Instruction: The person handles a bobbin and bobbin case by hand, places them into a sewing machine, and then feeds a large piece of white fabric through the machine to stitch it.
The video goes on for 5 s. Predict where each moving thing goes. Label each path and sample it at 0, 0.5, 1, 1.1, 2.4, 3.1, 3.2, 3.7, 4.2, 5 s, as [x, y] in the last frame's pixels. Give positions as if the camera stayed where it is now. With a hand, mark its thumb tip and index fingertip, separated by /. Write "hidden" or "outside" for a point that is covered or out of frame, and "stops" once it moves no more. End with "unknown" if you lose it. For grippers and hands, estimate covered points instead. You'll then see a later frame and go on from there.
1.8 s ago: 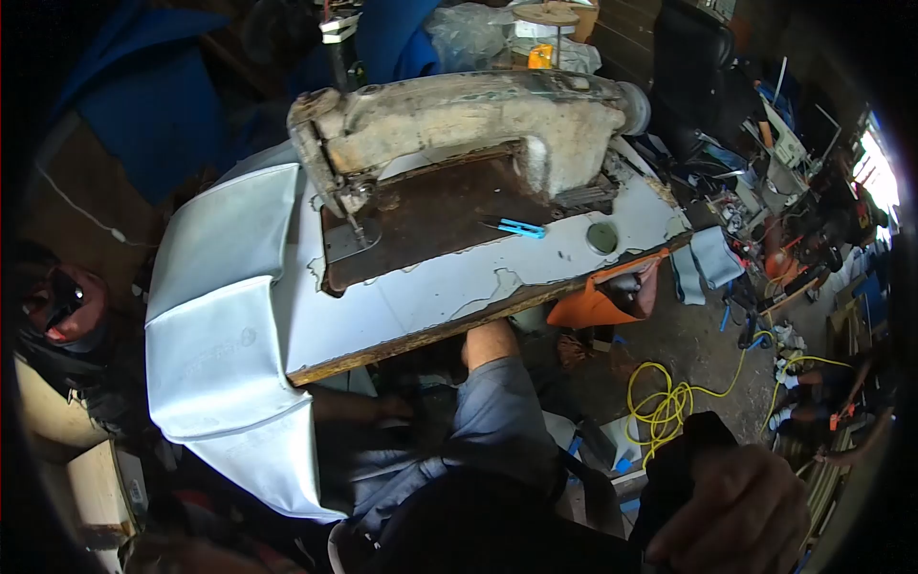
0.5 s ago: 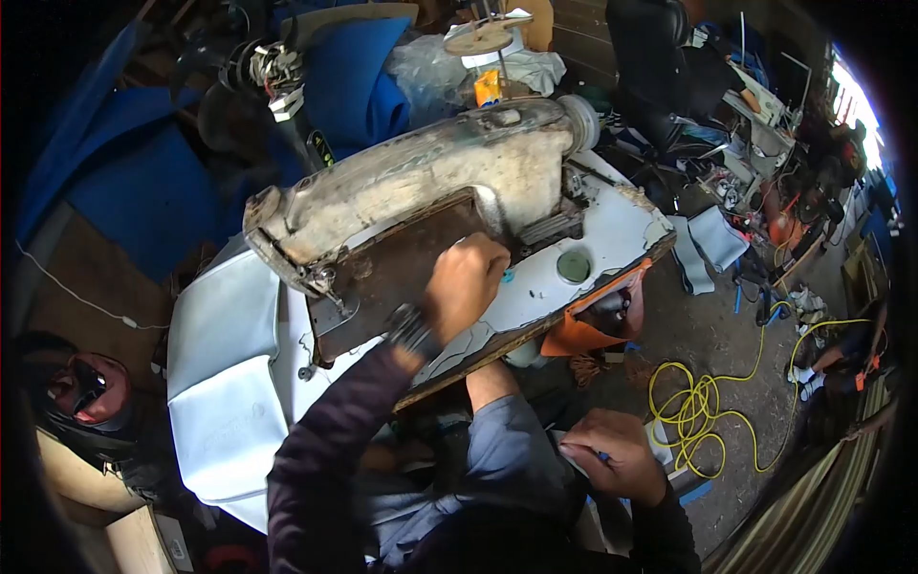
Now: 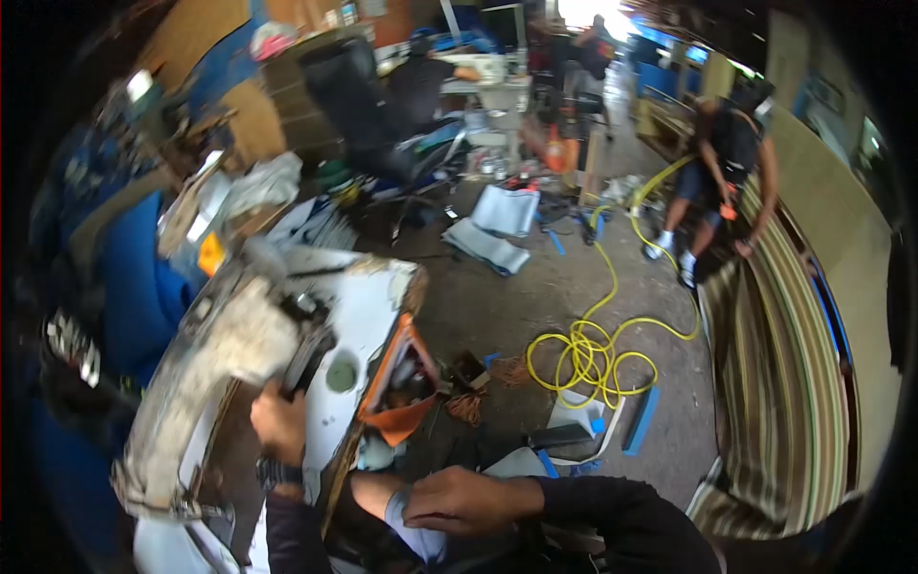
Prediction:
small metal bobbin: hidden hidden [326, 543] [323, 552] [332, 568] outside outside hidden hidden hidden
left hand: [301, 392]/[289, 392] [247, 466]/[247, 451] [313, 561]/[312, 541] [312, 564]/[316, 543] outside/[324, 567] outside/[322, 573] outside outside outside outside
right hand: [418, 526]/[411, 518] [434, 474]/[435, 467] outside/[363, 568] outside outside/[317, 571] outside outside/[349, 564] outside outside outside/[387, 572]

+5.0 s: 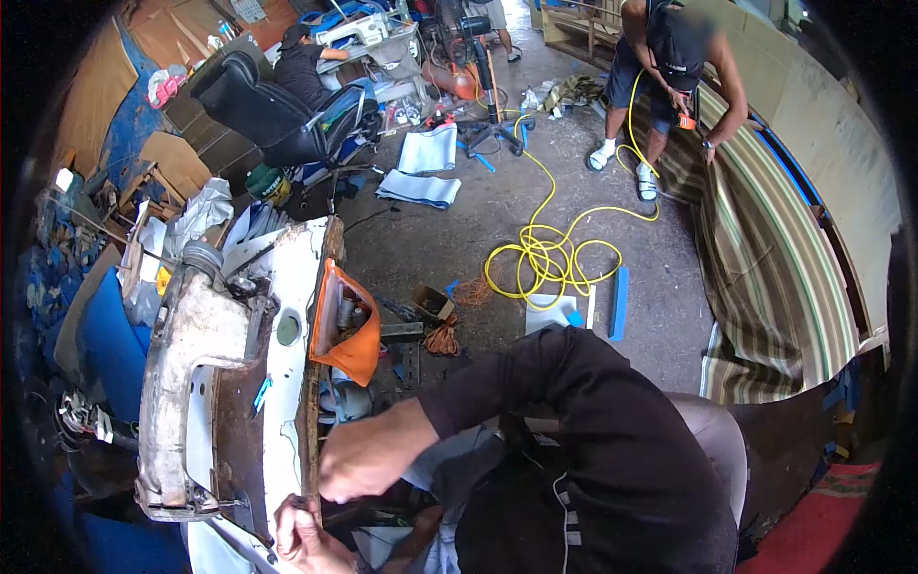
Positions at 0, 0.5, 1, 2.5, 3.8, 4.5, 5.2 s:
small metal bobbin: hidden [319, 492] [321, 484] [260, 253] [233, 281] [250, 285] [250, 285]
left hand: [293, 507]/[303, 502] [321, 501]/[303, 496] [326, 493]/[311, 485] [410, 449]/[412, 445] [388, 445]/[399, 447] [391, 468]/[403, 469] [407, 480]/[408, 476]
right hand: [346, 504]/[350, 487] [337, 507]/[340, 497] [330, 486]/[329, 476] [252, 253]/[257, 255] [223, 285]/[256, 268] [250, 277]/[264, 261] [271, 268]/[281, 271]

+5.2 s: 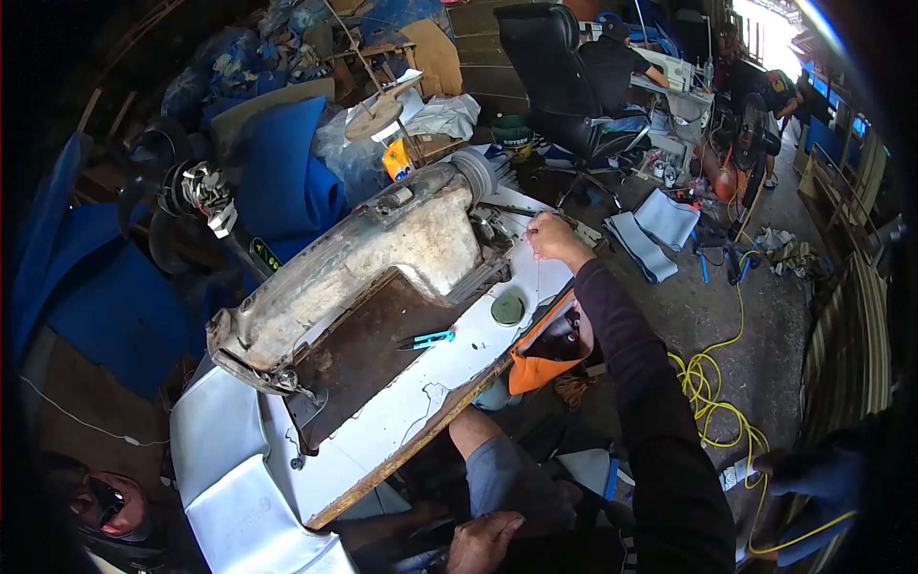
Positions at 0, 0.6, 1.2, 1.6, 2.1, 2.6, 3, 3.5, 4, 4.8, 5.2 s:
left hand: [515, 522]/[517, 518] [519, 525]/[522, 521] [524, 543]/[538, 520] [526, 542]/[536, 530] [533, 534]/[548, 509] [535, 532]/[548, 506] [535, 540]/[546, 516] [539, 533]/[553, 519] [531, 536]/[545, 522] stops

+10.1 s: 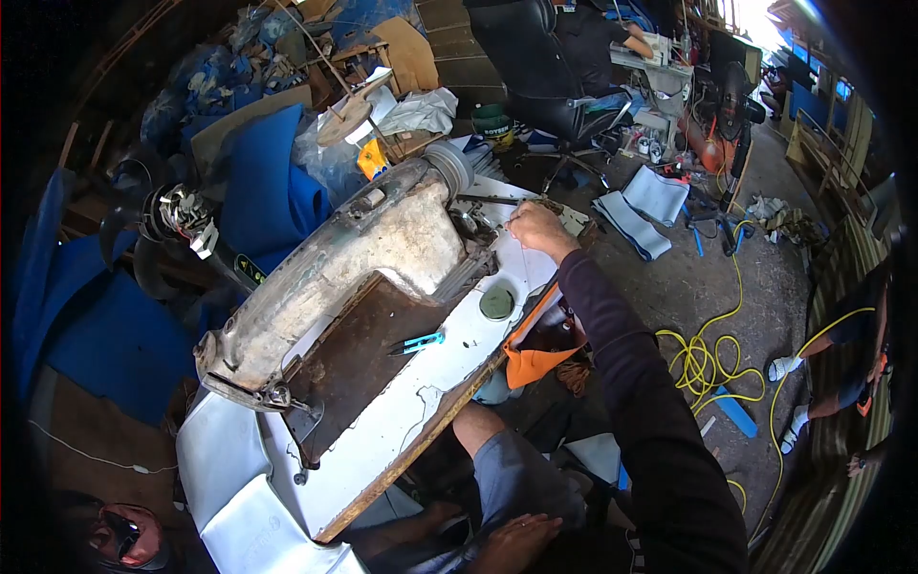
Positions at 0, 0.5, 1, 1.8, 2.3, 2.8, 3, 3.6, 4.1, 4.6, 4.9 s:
blue thread snips: [420, 343] [420, 343] [420, 343] [420, 343] [410, 343] [490, 267] [519, 240] [505, 236] [478, 262] [218, 546] [218, 546]
left hand: [544, 538]/[556, 521] [540, 538]/[553, 522] [533, 525]/[546, 510] [536, 532]/[544, 521] [538, 545]/[547, 531] [537, 547]/[546, 533] [539, 547]/[548, 534] [534, 552]/[545, 535] [515, 554]/[522, 539] [465, 564]/[464, 552] [444, 568]/[442, 556]
right hand: [510, 230]/[511, 229] [505, 230]/[509, 229] [498, 227]/[501, 225] [505, 229]/[506, 227] [423, 342]/[415, 333] [482, 275]/[487, 266] [514, 247]/[524, 236] [516, 236]/[519, 231] [504, 257]/[511, 255] [288, 404]/[283, 399] [220, 398]/[210, 398]

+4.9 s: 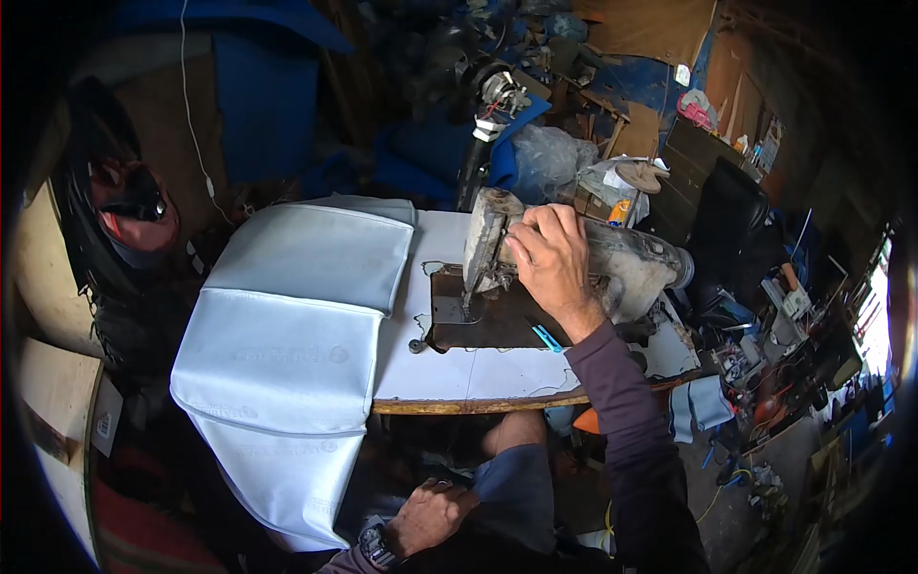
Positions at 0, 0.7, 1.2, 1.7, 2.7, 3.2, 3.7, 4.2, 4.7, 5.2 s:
thin dark sewing thread: hidden hidden hidden [510, 330] [513, 312] [465, 352] stops
left hand: [467, 509]/[474, 498] [471, 510]/[473, 502] [470, 513]/[476, 500] [468, 475]/[474, 458] [472, 459]/[476, 442] [480, 459]/[485, 442] [442, 500]/[457, 490] [446, 488]/[452, 480] stops
right hand: [516, 241]/[518, 233] [587, 334]/[586, 332] [513, 238]/[512, 230] [516, 335]/[518, 318] [521, 315]/[519, 311] [543, 259]/[529, 257] [509, 279]/[517, 279] [507, 271]/[518, 275] [496, 282]/[505, 248] [538, 275]/[542, 255]

